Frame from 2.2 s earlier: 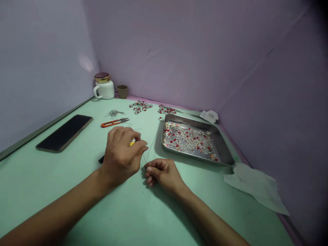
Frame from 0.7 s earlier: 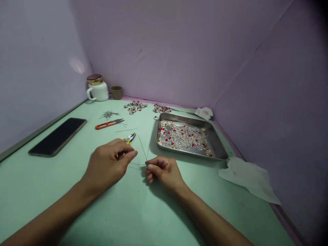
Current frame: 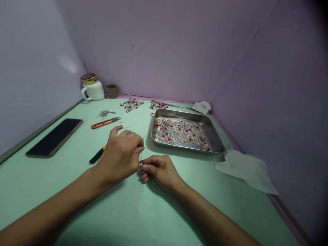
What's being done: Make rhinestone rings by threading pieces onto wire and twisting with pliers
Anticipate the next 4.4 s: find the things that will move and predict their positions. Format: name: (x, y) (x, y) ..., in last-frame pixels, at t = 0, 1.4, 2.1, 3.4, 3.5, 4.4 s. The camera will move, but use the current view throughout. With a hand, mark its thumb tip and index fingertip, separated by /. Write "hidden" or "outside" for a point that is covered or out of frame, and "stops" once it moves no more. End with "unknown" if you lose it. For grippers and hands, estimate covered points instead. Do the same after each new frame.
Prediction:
wire ring with rhinestone: (141, 163) (153, 149) (146, 156) (143, 161) (142, 161) (144, 158)
left hand: (140, 147)/(141, 151) (132, 145)/(137, 138) (143, 156)/(147, 156) (144, 152)/(145, 157) (144, 153)/(144, 159) (140, 154)/(143, 155)
right hand: (139, 166)/(141, 165) (153, 149)/(154, 150) (145, 159)/(146, 154) (141, 164)/(146, 163) (140, 165)/(144, 163) (143, 159)/(145, 160)

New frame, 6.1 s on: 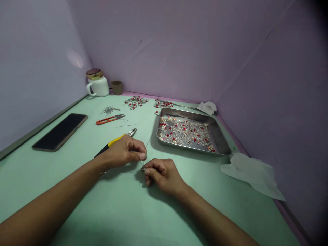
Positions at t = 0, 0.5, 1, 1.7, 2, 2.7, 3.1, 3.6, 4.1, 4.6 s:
yellow and black pliers: (116, 142) (116, 142) (116, 142) (116, 142) (116, 142) (122, 143) (129, 147) (141, 154) (139, 156) (140, 156)
wire ring with rhinestone: (143, 168) (147, 164) (156, 153) (148, 168) (142, 182) (165, 143) (170, 141) (168, 143) (167, 147) (167, 149)
left hand: (146, 157)/(141, 162) (150, 155)/(146, 160) (139, 150)/(140, 149) (145, 168)/(146, 166) (140, 176)/(141, 173) (115, 154)/(118, 151) unknown
right hand: (146, 170)/(143, 175) (150, 166)/(147, 171) (157, 155)/(154, 157) (150, 170)/(144, 174) (143, 179)/(144, 185) (166, 146)/(163, 145) (171, 142)/(169, 144) (168, 146)/(166, 150) (168, 149)/(166, 154) (169, 151)/(168, 156)

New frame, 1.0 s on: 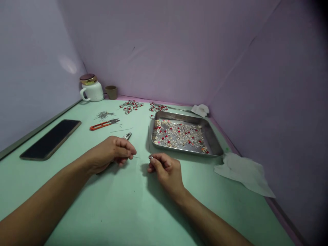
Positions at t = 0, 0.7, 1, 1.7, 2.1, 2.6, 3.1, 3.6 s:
yellow and black pliers: (126, 137) (126, 137) (126, 137) (116, 148) (123, 153) (135, 159) stops
wire ring with rhinestone: (151, 157) (142, 173) (136, 188) (159, 147) (164, 145) (162, 147) (161, 151) (161, 153)
left hand: (134, 155)/(135, 155) (140, 173)/(140, 171) (135, 182)/(135, 178) (110, 160)/(113, 157) unknown
right hand: (152, 160)/(149, 161) (144, 175)/(139, 179) (136, 185)/(138, 191) (160, 150)/(158, 149) (165, 145)/(163, 148) (162, 150)/(160, 154) (162, 153)/(161, 158) (163, 154)/(163, 160)

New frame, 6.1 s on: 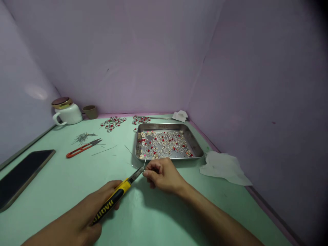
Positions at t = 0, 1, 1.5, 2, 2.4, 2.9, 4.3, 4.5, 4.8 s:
left hand: (95, 223)/(118, 186) (102, 216)/(127, 186) unknown
right hand: (145, 174)/(147, 179) (146, 172)/(147, 178) (143, 176)/(146, 179) (141, 173)/(147, 176) (143, 172)/(147, 178) (144, 172)/(146, 179) (143, 166)/(138, 180) (139, 172)/(142, 188) (140, 174)/(142, 190)

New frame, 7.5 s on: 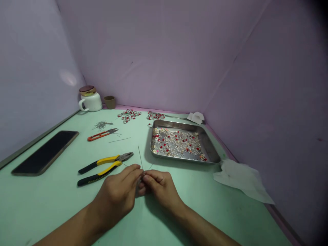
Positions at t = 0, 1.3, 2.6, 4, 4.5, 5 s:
wire ring with rhinestone: (143, 175) (145, 172) (151, 169) (152, 173) (154, 167) (149, 173)
left hand: (135, 180)/(146, 174) (143, 167)/(143, 166) (106, 138)/(103, 131) (153, 181)/(142, 202) (144, 168)/(145, 185) (145, 167)/(142, 175)
right hand: (142, 176)/(139, 183) (145, 173)/(142, 181) (151, 168)/(149, 179) (156, 179)/(148, 179) (156, 170)/(150, 173) (154, 178)/(147, 181)

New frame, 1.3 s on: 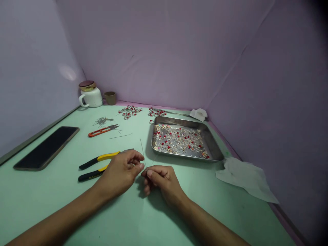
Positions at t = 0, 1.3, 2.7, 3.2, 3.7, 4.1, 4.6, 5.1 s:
wire ring with rhinestone: (146, 169) (152, 166) (152, 170) (154, 164) (150, 170) (148, 175) (142, 201) (148, 169)
left hand: (143, 164)/(144, 163) (104, 134)/(102, 126) (153, 178)/(143, 199) (145, 166)/(145, 182) (146, 164)/(143, 172) (146, 167)/(142, 172) (149, 189)/(149, 196) (149, 174)/(151, 163)
right hand: (146, 171)/(143, 178) (152, 166)/(149, 176) (157, 176)/(148, 176) (157, 167)/(151, 170) (155, 175)/(148, 178) (149, 176)/(145, 188) (146, 204)/(145, 217) (150, 165)/(146, 174)

